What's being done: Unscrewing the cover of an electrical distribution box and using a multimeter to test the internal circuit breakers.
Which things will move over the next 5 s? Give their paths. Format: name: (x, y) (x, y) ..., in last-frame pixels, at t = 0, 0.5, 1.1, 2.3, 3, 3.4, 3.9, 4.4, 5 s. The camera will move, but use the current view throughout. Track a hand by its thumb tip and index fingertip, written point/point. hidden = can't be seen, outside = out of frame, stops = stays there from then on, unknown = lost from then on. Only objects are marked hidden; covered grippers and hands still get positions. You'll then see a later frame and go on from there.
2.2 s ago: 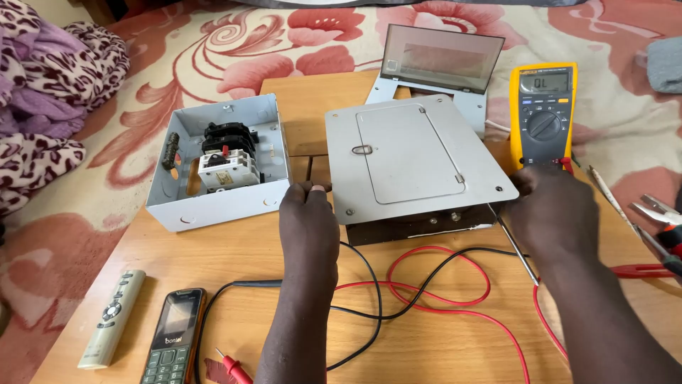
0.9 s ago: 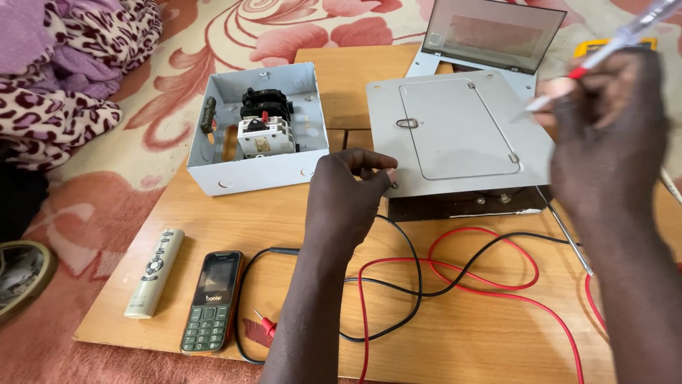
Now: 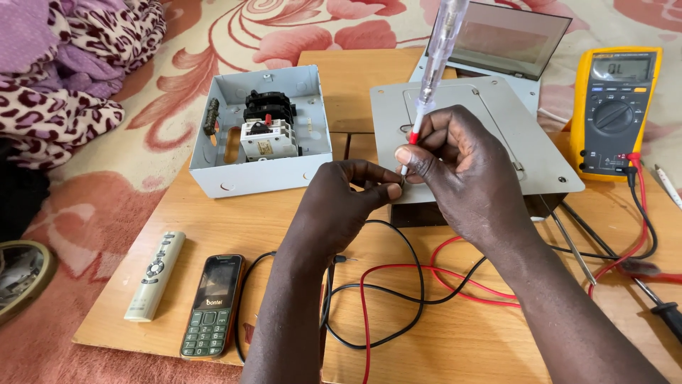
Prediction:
clear-handled tester screwdriver: (430, 83) (420, 83) (434, 79) (425, 84) (431, 75) (449, 71) (489, 74) (531, 68) (532, 68)
grey metal cover with hatch: (469, 130) (469, 130) (469, 130) (469, 130) (469, 130) (454, 145) (472, 131) (488, 120) (490, 121)
black distribution box with breakers: (426, 213) (426, 213) (426, 213) (426, 213) (426, 213) (447, 209) (475, 200) (494, 190) (489, 192)
small metal screw: (402, 185) (402, 185) (402, 185) (402, 185) (406, 188) (420, 189) (442, 185) (467, 179) (459, 182)
left hand: (399, 189)/(400, 187) (400, 187)/(397, 188) (401, 188)/(397, 189) (398, 188)/(395, 193) (405, 211)/(399, 191) (423, 209)/(414, 190) (446, 207)/(435, 185) (472, 200)/(464, 182) (450, 179)/(464, 178)
right hand: (401, 149)/(413, 141) (399, 156)/(409, 148) (432, 81)/outside (416, 88)/outside (418, 84)/outside (434, 91)/outside (479, 82)/outside (519, 73)/outside (514, 81)/outside

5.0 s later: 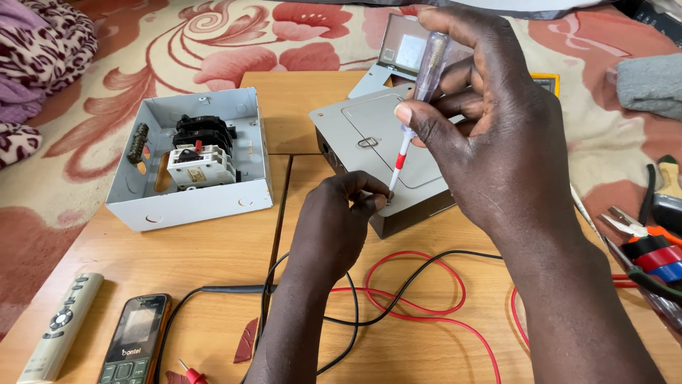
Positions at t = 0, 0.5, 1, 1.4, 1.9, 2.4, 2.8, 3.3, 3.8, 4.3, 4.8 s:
clear-handled tester screwdriver: (419, 101) (411, 103) (410, 105) (411, 104) (416, 109) (425, 111) (427, 120) (439, 115) (422, 114) (429, 108) (415, 125)
grey metal cover with hatch: (403, 145) (403, 145) (405, 145) (411, 146) (418, 145) (417, 155) (425, 165) (431, 169) (410, 157) (416, 171) (406, 172)
black distribution box with breakers: (413, 211) (410, 212) (412, 212) (414, 213) (415, 212) (413, 219) (418, 220) (427, 217) (420, 215) (419, 223) (413, 229)
left hand: (375, 200)/(388, 199) (381, 197)/(386, 192) (395, 190)/(375, 207) (396, 190)/(387, 202) (401, 190)/(381, 202) (404, 190)/(384, 203) (378, 193)/(392, 189) (392, 184)/(386, 198) (403, 177)/(381, 190) (398, 185)/(391, 203) (396, 185)/(387, 211)
right hand: (407, 112)/(430, 14) (390, 107)/(413, 33) (398, 107)/(403, 42) (395, 98)/(403, 35) (398, 87)/(402, 41) (405, 82)/(417, 36) (424, 84)/(413, 32) (425, 80)/(431, 35) (403, 85)/(414, 29) (413, 118)/(426, 110) (392, 159)/(400, 126)

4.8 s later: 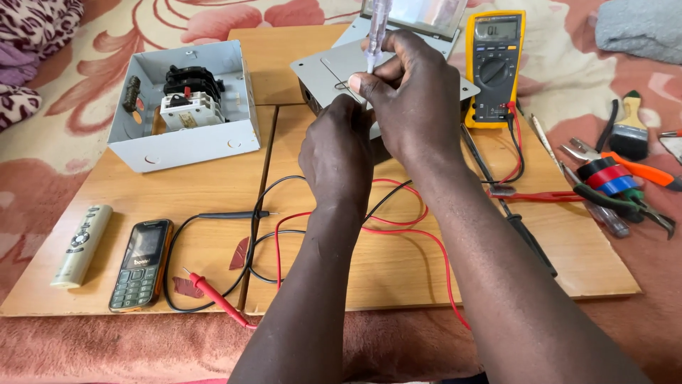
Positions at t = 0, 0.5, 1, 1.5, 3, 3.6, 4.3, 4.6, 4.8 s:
clear-handled tester screwdriver: (374, 48) (364, 45) (375, 26) (369, 28) (357, 25) (352, 37) (363, 30) (372, 40) (360, 35)
grey metal cover with hatch: (357, 77) (353, 74) (376, 65) (385, 65) (384, 56) (383, 54) (386, 51) (384, 54) (385, 56)
black distribution box with breakers: (379, 149) (378, 148) (379, 145) (374, 146) (366, 145) (367, 143) (368, 144) stops
left hand: (364, 110)/(356, 134) (359, 115)/(350, 130) (361, 116)/(354, 133) (350, 124)/(360, 134) (358, 122)/(366, 120) (356, 122)/(371, 122) (357, 124)/(367, 126) (360, 129)/(369, 124) (363, 134)/(367, 123)
right hand: (357, 82)/(361, 50) (358, 79)/(356, 57) (358, 79)/(362, 79) (362, 78)/(359, 68) (351, 74)/(348, 67) (349, 78)/(352, 70) (345, 75)/(358, 72) (347, 73)/(352, 69) (346, 70)/(347, 67)

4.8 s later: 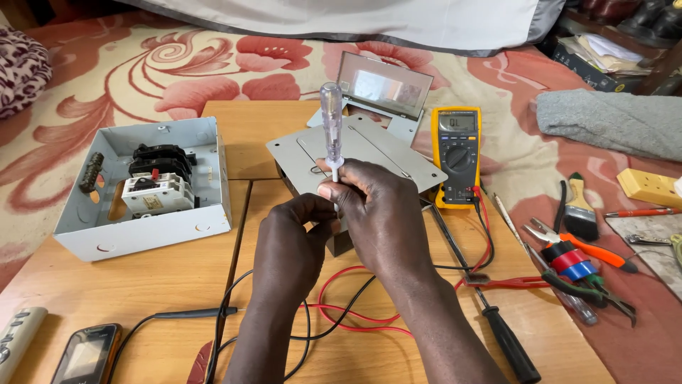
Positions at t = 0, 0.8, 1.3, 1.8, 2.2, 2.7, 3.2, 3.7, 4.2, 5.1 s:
clear-handled tester screwdriver: (334, 144) (325, 140) (359, 132) (359, 134) (361, 136) (351, 134) (343, 135) (330, 139) (341, 132) (350, 130)
right hand: (319, 176)/(320, 171) (321, 179)/(320, 170) (340, 173)/(348, 164) (341, 174)/(355, 171) (344, 177)/(357, 174) (339, 180)/(329, 165) (330, 175)/(327, 159) (318, 186)/(321, 180) (339, 179)/(325, 164) (342, 181)/(326, 166)

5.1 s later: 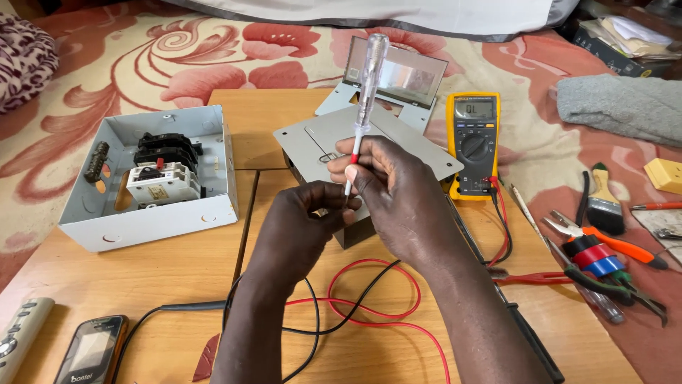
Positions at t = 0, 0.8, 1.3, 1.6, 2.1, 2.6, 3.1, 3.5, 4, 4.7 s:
clear-handled tester screwdriver: (363, 115) (462, 119) (473, 143) (461, 152) (447, 161) (457, 158) (474, 156) (486, 153) (489, 151) (495, 144)
grey metal cover with hatch: (368, 147) (363, 155) (363, 155) (361, 155) (350, 158) (355, 138) (373, 111) (385, 119) (389, 113) (391, 110)
black distribution box with breakers: (357, 230) (376, 216) (376, 216) (379, 211) (358, 222) (351, 181) stops
left hand: (354, 216)/(354, 206) (328, 176)/(325, 180) (307, 195)/(309, 207) (321, 196)/(315, 200) (287, 187)/(286, 188) (270, 170)/(279, 178) (282, 179)/(278, 186) (288, 207)/(284, 200) (286, 210)/(283, 194) (287, 190)/(279, 198)
right hand: (354, 169)/(338, 154) (424, 143)/(425, 139) (463, 164)/(469, 154) (448, 167)/(466, 158) (439, 179)/(442, 179) (427, 157)/(431, 167) (453, 153)/(452, 165) (462, 153)/(475, 162) (469, 150)/(480, 157) (475, 142)/(477, 141)

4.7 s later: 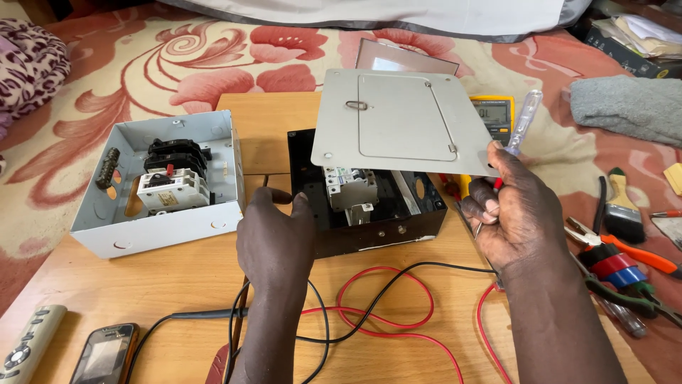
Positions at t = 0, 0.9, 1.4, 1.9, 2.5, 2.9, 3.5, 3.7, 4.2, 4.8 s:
clear-handled tester screwdriver: (510, 151) (425, 155) (461, 158) (479, 156) (486, 157) (484, 156) (466, 166) (449, 171) (445, 173) (438, 170)
grey metal cover with hatch: (403, 117) (317, 124) (182, 137) (161, 165) (170, 170) (167, 173) (166, 173) (163, 173) (155, 166) (158, 166)
left hand: (297, 198)/(289, 205) (303, 162)/(283, 209) (197, 179)/(193, 205) (171, 194)/(173, 211) (153, 204)/(173, 227) (151, 208)/(166, 233) (256, 199)/(276, 207) (239, 206)/(257, 212) (221, 214)/(243, 214) (299, 206)/(292, 220)
right hand: (490, 150)/(492, 149) (402, 161)/(412, 166) (440, 153)/(420, 159) (456, 156)/(440, 156) (458, 163)/(452, 164) (457, 166)/(455, 173) (442, 182)/(447, 183) (431, 188)/(439, 185) (425, 188)/(439, 185) (430, 196)/(435, 186)

